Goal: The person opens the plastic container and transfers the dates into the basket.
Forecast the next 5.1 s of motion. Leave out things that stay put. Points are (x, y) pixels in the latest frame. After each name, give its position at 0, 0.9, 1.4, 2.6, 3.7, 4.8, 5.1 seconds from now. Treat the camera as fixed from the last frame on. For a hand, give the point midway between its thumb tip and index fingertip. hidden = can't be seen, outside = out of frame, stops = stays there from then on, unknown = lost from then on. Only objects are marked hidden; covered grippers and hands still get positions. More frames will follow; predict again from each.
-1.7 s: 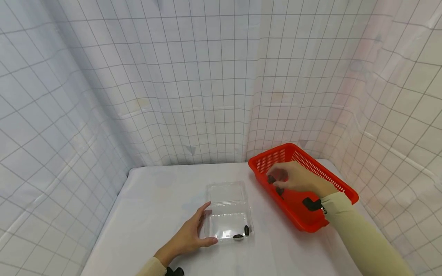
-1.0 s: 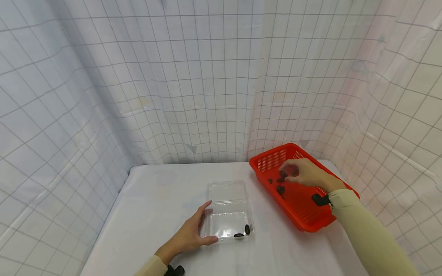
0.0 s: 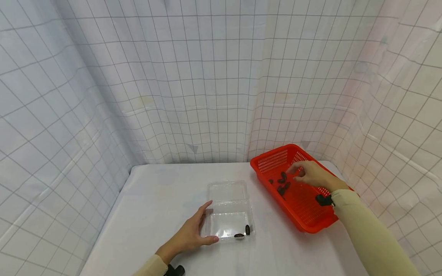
dark brown date: (239, 235) (239, 235) (239, 235) (239, 235) (231, 234) (238, 215) (243, 209)
right hand: (283, 177) (265, 184) (244, 203) (226, 236) (225, 234) (229, 217) (235, 213)

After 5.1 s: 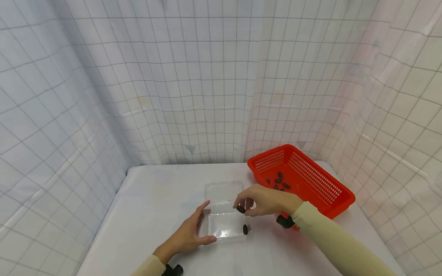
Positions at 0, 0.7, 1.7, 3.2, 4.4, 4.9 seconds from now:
dark brown date: (241, 209) (262, 187) (280, 177) (284, 200) stops
right hand: (233, 212) (253, 189) (274, 180) (275, 181) (233, 217) (232, 231)

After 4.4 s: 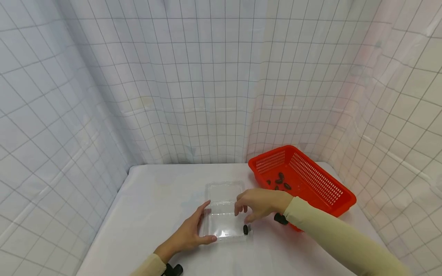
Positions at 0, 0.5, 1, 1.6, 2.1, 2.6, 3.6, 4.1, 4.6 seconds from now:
dark brown date: (245, 229) (244, 231) (243, 234) (237, 233) (236, 233) (235, 230) (236, 219) (241, 213) (251, 203)
right hand: (234, 220) (234, 233) (230, 236) (229, 236) (230, 235) (228, 231) (229, 221) (234, 216) (244, 206)

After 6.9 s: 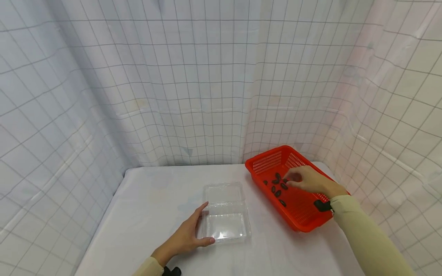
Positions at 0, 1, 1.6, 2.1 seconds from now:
dark brown date: (285, 181) (286, 202) stops
right hand: (278, 183) (279, 184) (275, 187) (267, 194)

